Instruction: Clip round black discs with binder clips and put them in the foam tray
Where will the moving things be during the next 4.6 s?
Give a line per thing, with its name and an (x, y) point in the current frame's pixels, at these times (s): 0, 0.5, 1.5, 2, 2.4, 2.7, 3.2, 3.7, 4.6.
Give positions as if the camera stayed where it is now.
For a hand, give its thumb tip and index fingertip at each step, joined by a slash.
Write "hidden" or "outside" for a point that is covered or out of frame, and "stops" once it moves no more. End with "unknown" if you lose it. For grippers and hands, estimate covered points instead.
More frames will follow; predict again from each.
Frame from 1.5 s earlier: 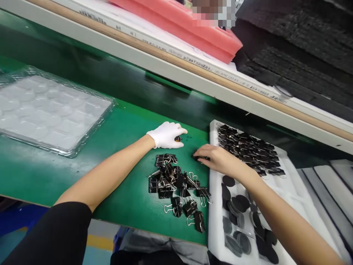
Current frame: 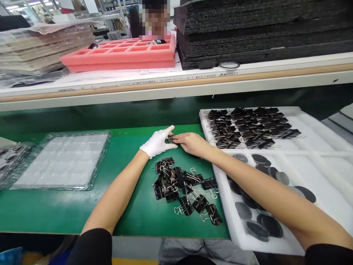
round black disc: (172, 138) (174, 138) (171, 140) (173, 143) (175, 143) (174, 143) (182, 141) (182, 135) (178, 144)
black binder clip: (195, 151) (195, 151) (183, 142) (184, 143) (184, 143) (183, 143) (178, 134) (186, 131) (173, 143)
left hand: (176, 146)/(175, 127) (172, 138)/(174, 128) (176, 145)/(170, 140) (177, 149)/(173, 144) (179, 148)/(177, 141) (180, 148)/(175, 141) (182, 151)/(183, 133) (180, 148)/(183, 139) (174, 136)/(176, 135)
right hand: (181, 142)/(171, 143) (189, 138)/(188, 136) (175, 120)/(177, 123) (179, 119)/(178, 121) (180, 119)/(179, 122) (181, 114)/(178, 117) (236, 176)/(230, 168) (211, 164)/(205, 155) (187, 163)/(187, 162)

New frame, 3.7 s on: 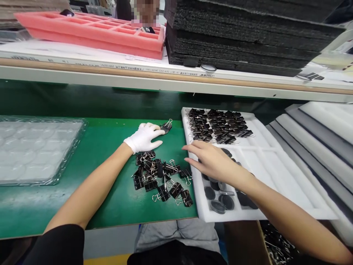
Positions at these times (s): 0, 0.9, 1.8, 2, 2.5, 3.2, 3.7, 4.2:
round black disc: (164, 130) (159, 138) (159, 137) (156, 134) (156, 134) (159, 134) (159, 134) (155, 129)
black binder clip: (168, 126) (154, 137) (152, 136) (149, 133) (150, 134) (152, 134) (153, 134) (150, 130)
black binder clip: hidden hidden (170, 135) (164, 133) (164, 135) (165, 135) (165, 134) (160, 129)
left hand: (161, 142)/(165, 134) (156, 130)/(158, 130) (157, 141)/(156, 134) (155, 139)/(153, 132) (155, 139)/(154, 131) (157, 139)/(156, 131) (158, 139)/(157, 130) (148, 121)/(149, 131)
right hand: (188, 155)/(183, 147) (167, 155)/(167, 154) (174, 129)/(174, 134) (171, 128)/(171, 136) (156, 112)/(160, 117) (163, 113)/(161, 119) (162, 113)/(160, 119) (153, 118)/(154, 124)

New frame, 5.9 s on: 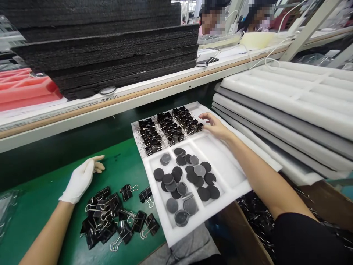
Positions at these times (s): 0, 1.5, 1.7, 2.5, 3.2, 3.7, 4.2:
round watch component: hidden hidden (47, 238) (116, 167) stops
round black disc: hidden hidden (181, 162) (114, 165) (110, 168) (113, 167) (113, 168)
black binder clip: (126, 192) (126, 192) (126, 192) (126, 192) (126, 192) (124, 168) (125, 164)
right hand: (202, 126)/(198, 118) (191, 126)/(188, 122) (176, 164)/(172, 160) (117, 166)/(116, 166) (117, 170)/(110, 172) (124, 168)/(132, 170) (108, 161)/(120, 155)

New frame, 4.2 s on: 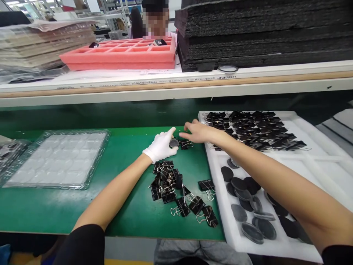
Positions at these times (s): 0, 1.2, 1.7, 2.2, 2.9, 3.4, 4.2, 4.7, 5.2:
black binder clip: (186, 144) (187, 145) (187, 144) (173, 141) (164, 141) (166, 141) hidden hidden (165, 141)
black binder clip: (206, 185) (206, 185) (206, 185) (206, 185) (184, 144) (184, 139) (190, 147) (198, 150) (198, 147)
left hand: (175, 147)/(176, 129) (179, 149)/(180, 130) (181, 149)/(182, 130) (179, 154)/(176, 130) (167, 145)/(170, 136) (170, 146)/(171, 135) (196, 150)/(181, 154) (198, 155)/(180, 156) (169, 153)/(164, 136)
right hand: (176, 135)/(184, 134) (184, 123)/(184, 125) (185, 122)/(184, 126) (197, 182)/(199, 172) (192, 142)/(182, 143) (186, 141)/(183, 136) (198, 124)/(188, 143) (197, 127)/(197, 145) (196, 130)/(200, 141)

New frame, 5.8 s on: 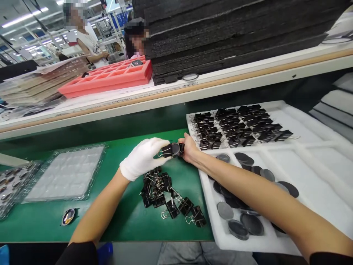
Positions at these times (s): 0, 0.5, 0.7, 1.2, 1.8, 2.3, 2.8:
round black disc: (175, 149) (176, 152) (177, 152) (176, 151) (171, 158) (275, 119) (286, 96)
black binder clip: (167, 150) (172, 154) (173, 154) (170, 156) (163, 159) (262, 122) (276, 98)
black binder clip: (181, 149) (180, 150) (179, 151) (181, 145) (179, 157) (288, 118) (298, 94)
left hand: (168, 156)/(169, 145) (170, 157)/(171, 151) (171, 157)/(172, 151) (170, 148)/(179, 153) (171, 166)/(176, 149) (158, 139)/(158, 134) (156, 137)/(156, 136)
right hand: (185, 133)/(184, 142) (186, 133)/(183, 142) (185, 133)/(182, 141) (204, 113)/(187, 135) (180, 162)/(178, 159) (264, 124)/(261, 116) (287, 99)/(287, 94)

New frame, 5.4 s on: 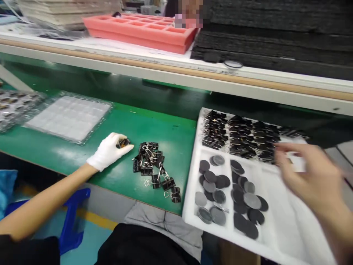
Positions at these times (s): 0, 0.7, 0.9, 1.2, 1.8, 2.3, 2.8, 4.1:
round watch component: (123, 143) (154, 129) (154, 127) (149, 127) (153, 127) (151, 126) (143, 127) (150, 129)
round black disc: hidden (187, 141) (170, 132) (169, 132) (167, 129) (165, 128) (163, 129) (167, 134)
black binder clip: hidden hidden hidden hidden hidden (166, 138) (172, 135) (175, 136)
left hand: (131, 145)/(126, 140) (165, 138)/(170, 125) (167, 138)/(169, 127) (167, 138)/(170, 126) (168, 130)/(169, 120) (164, 133)/(169, 118) (161, 133)/(169, 119) (168, 140)/(173, 121)

